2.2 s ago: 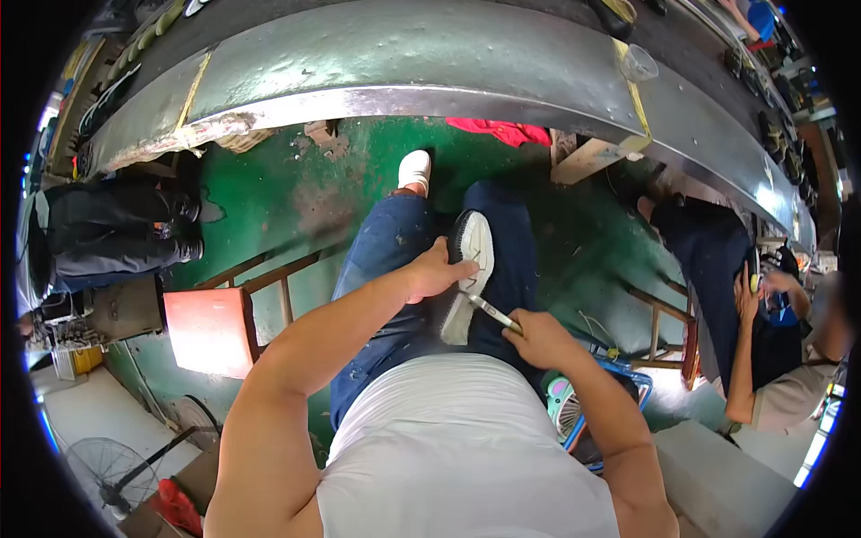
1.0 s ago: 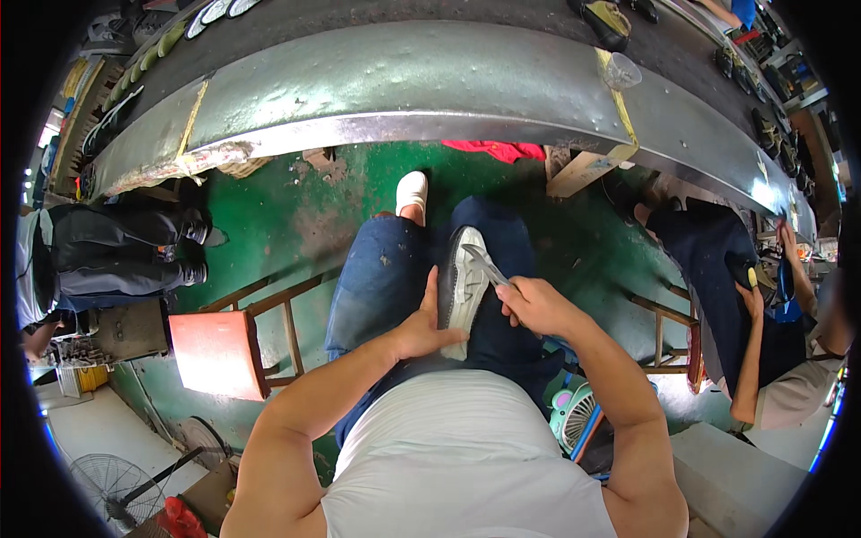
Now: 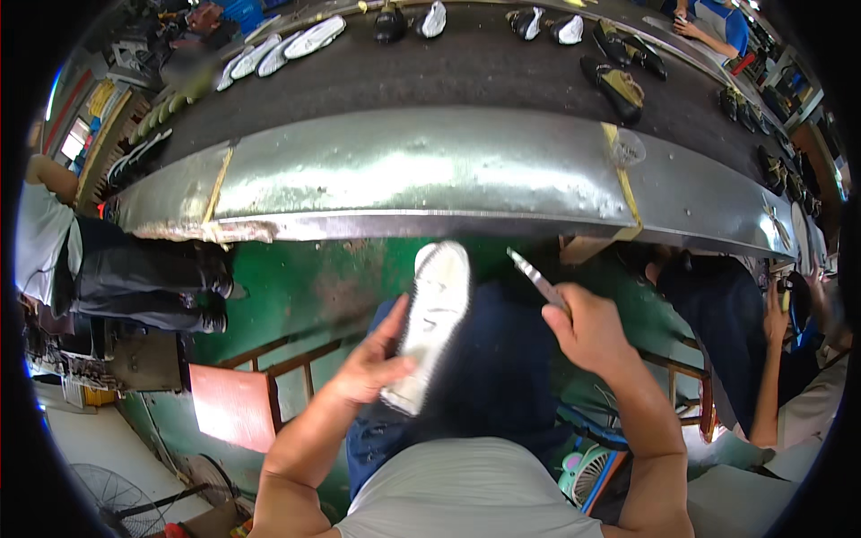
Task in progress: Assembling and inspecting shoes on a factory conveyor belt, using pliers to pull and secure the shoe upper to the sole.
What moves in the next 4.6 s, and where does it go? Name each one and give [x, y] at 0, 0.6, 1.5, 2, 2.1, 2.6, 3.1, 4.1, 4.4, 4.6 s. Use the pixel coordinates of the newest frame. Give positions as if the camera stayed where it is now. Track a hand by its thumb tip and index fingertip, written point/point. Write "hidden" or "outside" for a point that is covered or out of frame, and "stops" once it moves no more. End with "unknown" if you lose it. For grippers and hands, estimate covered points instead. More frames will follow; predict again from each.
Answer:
metal lasting pliers: [538, 280] [503, 105] [496, 107] [488, 108] [483, 106] [493, 81] [491, 258] [456, 353] [463, 341] [452, 335]
black loafer on a last: [428, 323] [349, 36] [361, 58] stops
black loafer on a last: [430, 20] [430, 20] [430, 20] [443, 22] [439, 21] [412, 96] [377, 148] [423, 359] stops
black loafer on a last: [390, 23] [390, 23] [403, 16] [398, 25] [394, 22] [373, 94] [312, 140] stops
left hand: [419, 364]/[407, 300] [346, 64]/[338, 31] [411, 47]/[415, 34] [440, 26]/[415, 34] [442, 32]/[414, 38] [370, 114]/[352, 120] [397, 162]/[384, 114] [416, 321]/[414, 292] [422, 318]/[426, 294] [421, 313]/[428, 291]
right hand: [543, 310]/[555, 297] [514, 118]/[530, 111] [505, 119]/[522, 110] [497, 120]/[514, 112] [493, 119]/[511, 111] [497, 97]/[515, 88] [495, 285]/[485, 288] [456, 381]/[449, 369] [463, 367]/[463, 369] [455, 354]/[460, 347]

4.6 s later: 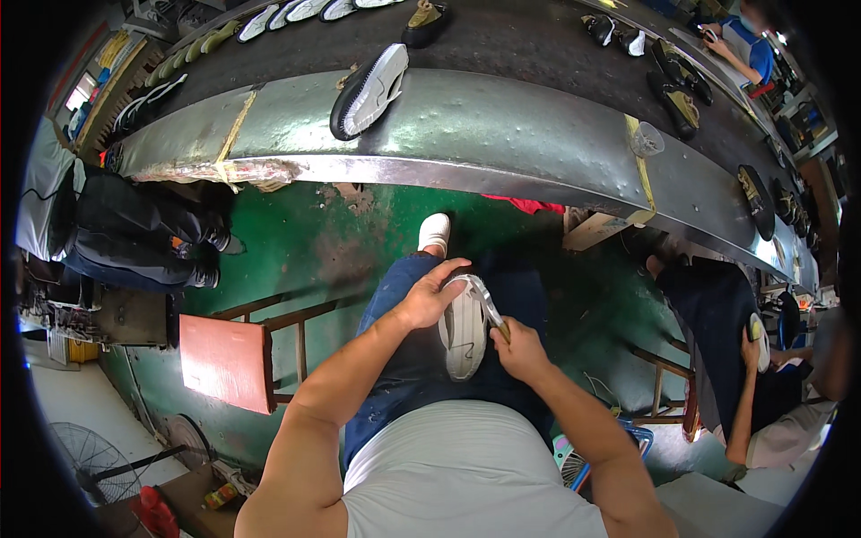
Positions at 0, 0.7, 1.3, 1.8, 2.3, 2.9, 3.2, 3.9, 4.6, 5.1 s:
metal lasting pliers: [491, 311] [513, 317] [516, 290] [536, 309] [504, 339] [498, 329] [492, 309] [497, 294] [494, 325] [540, 332]
black loafer on a last: [463, 327] [466, 322] [478, 322] [489, 324] [494, 324] [476, 314] [480, 313] [479, 311] [483, 320] [482, 293]
left hand: [464, 285]/[470, 263] [467, 280]/[467, 260] [475, 296]/[471, 279] [468, 359]/[460, 313] [479, 359]/[458, 316] [446, 310]/[446, 306] [462, 320]/[455, 296] [472, 328]/[479, 298] [473, 352]/[458, 301] [487, 284]/[476, 235]
right hand: [493, 330]/[496, 324] [500, 358]/[511, 336] [498, 326]/[507, 311] [531, 341]/[539, 327] [532, 353]/[527, 337] [515, 354]/[512, 326] [519, 330]/[520, 316] [504, 309]/[517, 312] [504, 347]/[516, 349] [532, 356]/[528, 349]

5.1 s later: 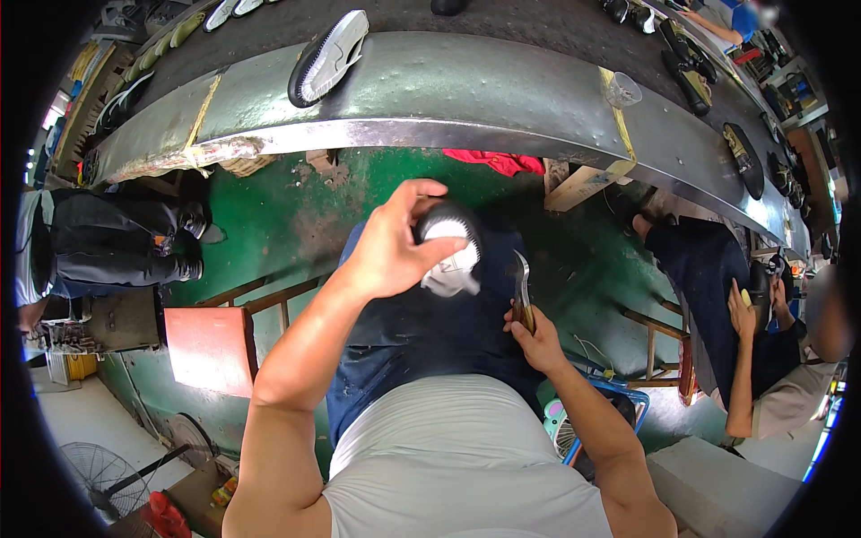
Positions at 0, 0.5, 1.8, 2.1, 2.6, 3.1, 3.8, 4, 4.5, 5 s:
metal lasting pliers: [522, 293] [499, 304] [503, 286] [477, 272] [473, 331] [471, 330] [487, 357] [497, 339] [513, 297] [529, 242]
black loafer on a last: [449, 247] [448, 295] [454, 296] [456, 301] [454, 301] [455, 299] [461, 302] [462, 299] [446, 269] [461, 186]
left hand: [457, 240]/[443, 190] [434, 254]/[458, 270] [459, 279]/[452, 271] [464, 289]/[451, 279] [465, 287]/[458, 282] [461, 294]/[455, 278] [453, 335]/[429, 291] [456, 336]/[429, 290] [448, 285]/[446, 260] [475, 238]/[437, 188]
right hand: [515, 319]/[511, 312] [508, 327]/[510, 323] [506, 313]/[508, 325] [486, 291]/[502, 297] [502, 352]/[498, 330] [488, 341]/[492, 333] [501, 372]/[510, 363] [510, 371]/[521, 373] [487, 335]/[497, 313] [486, 278]/[497, 253]

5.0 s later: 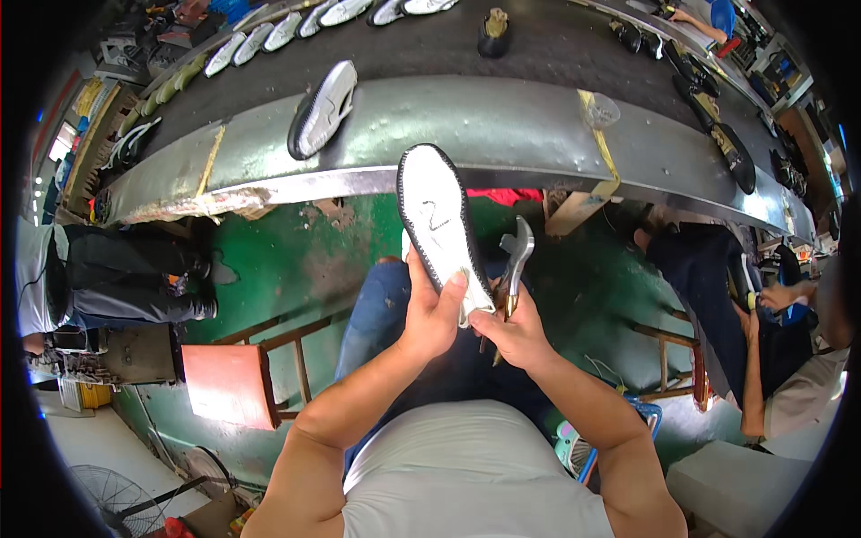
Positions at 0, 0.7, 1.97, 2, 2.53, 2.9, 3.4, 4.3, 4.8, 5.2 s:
metal lasting pliers: [514, 272] [530, 140] [525, 205] [524, 225] [490, 280] [460, 271] [495, 321] [473, 314] [533, 318] [530, 322]
black loafer on a last: [441, 229] [432, 18] [445, 43] stops
black loafer on a last: [323, 109] [323, 109] [443, 322] [444, 322] [457, 320] [464, 326] [458, 327] [450, 329] [446, 308] [448, 303]
left hand: [462, 274]/[426, 229] [423, 39]/[430, 15] [445, 299]/[437, 252] [443, 302]/[438, 251] [441, 313]/[466, 261] [471, 308]/[480, 269] [456, 286]/[458, 263] [448, 288]/[447, 267] [455, 344]/[428, 283] [457, 332]/[448, 267]
right hand: [475, 309]/[485, 285] [542, 154]/[558, 138] [537, 233]/[555, 215] [532, 255]/[547, 239] [483, 321]/[488, 290] [493, 287]/[485, 261] [490, 346]/[485, 345] [481, 343]/[492, 333] [521, 342]/[517, 324] [518, 347]/[515, 333]

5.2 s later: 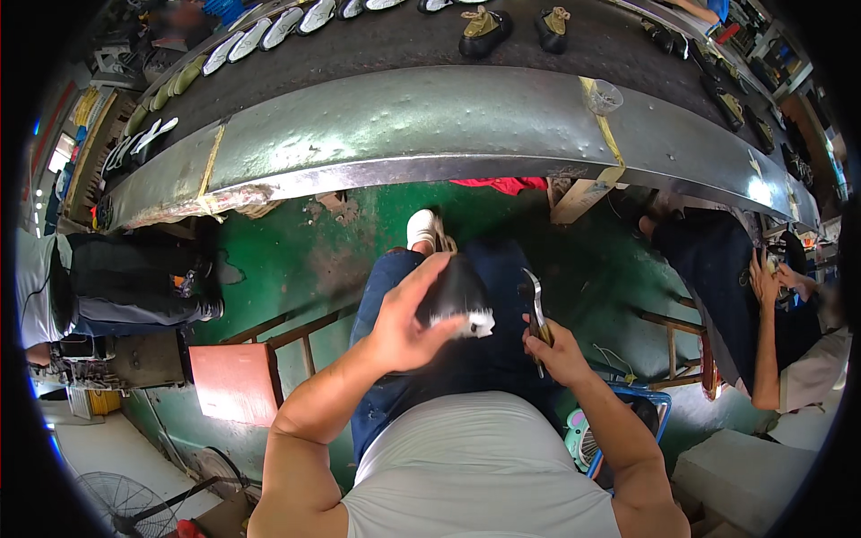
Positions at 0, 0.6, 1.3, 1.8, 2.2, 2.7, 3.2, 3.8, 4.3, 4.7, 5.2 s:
metal lasting pliers: [538, 311] [507, 295] [518, 321] [484, 337] [493, 309] [492, 294] [528, 310] [528, 319] [500, 324] [513, 319] [482, 324]
black loafer on a last: [455, 293] [472, 323] [472, 321] [476, 320] [474, 314] [479, 312] [474, 308] [468, 319] [477, 319] [484, 321] [465, 315]
left hand: [465, 322]/[453, 256] [465, 306]/[466, 284] [465, 352]/[464, 304] [442, 305]/[455, 307] [452, 309]/[450, 291] [474, 331]/[476, 297] [457, 359]/[446, 313] [467, 316]/[462, 290] [460, 315]/[455, 320] [472, 324]/[466, 326] [460, 294]/[460, 285]
right hand: [526, 336]/[523, 323] [511, 319]/[510, 322] [527, 345]/[529, 326] [501, 359]/[507, 347] [509, 332]/[510, 311] [501, 313]/[512, 313] [524, 336]/[525, 332] [529, 347]/[527, 340] [508, 352]/[504, 350] [530, 340]/[531, 346] [480, 346]/[488, 354]

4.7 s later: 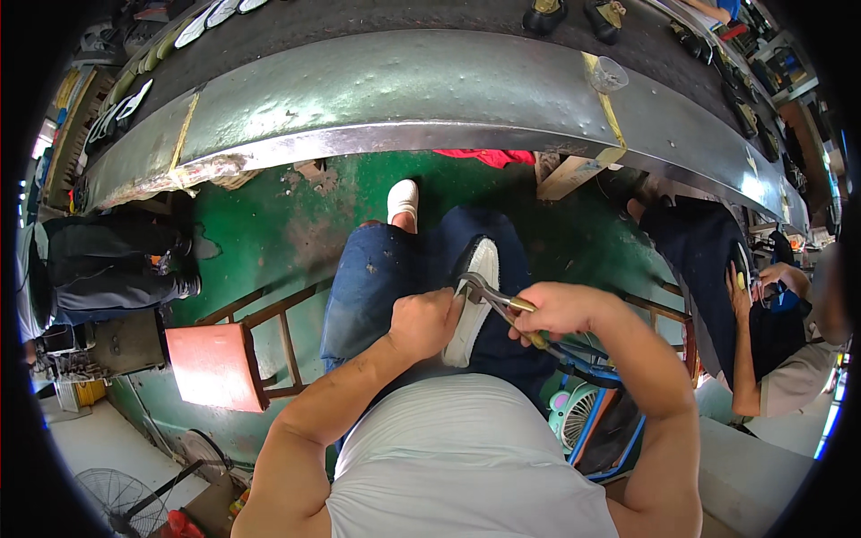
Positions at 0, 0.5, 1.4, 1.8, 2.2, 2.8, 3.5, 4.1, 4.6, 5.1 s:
metal lasting pliers: [500, 301] [466, 304] [479, 265] [500, 315] [475, 329] [490, 359] [492, 306] [520, 320] [540, 269] [549, 102]
black loafer on a last: [470, 301] [448, 294] [459, 300] [453, 300] [452, 299] [463, 296] [463, 297] [432, 133] [437, 118] [504, 1]
left hand: [457, 304]/[450, 305] [444, 271]/[444, 262] [469, 280]/[451, 267] [470, 287]/[449, 269] [466, 283]/[443, 273] [466, 313]/[435, 269] [458, 330]/[432, 280] [394, 129]/[451, 128] [400, 112]/[449, 112] outside
right hand: [518, 324]/[519, 329] [464, 328]/[472, 336] [494, 286]/[508, 294] [518, 340]/[524, 336] [494, 344]/[498, 327] [512, 369]/[519, 364] [505, 331]/[510, 334] [519, 339]/[524, 349] [543, 300]/[553, 284] [566, 124]/[581, 102]

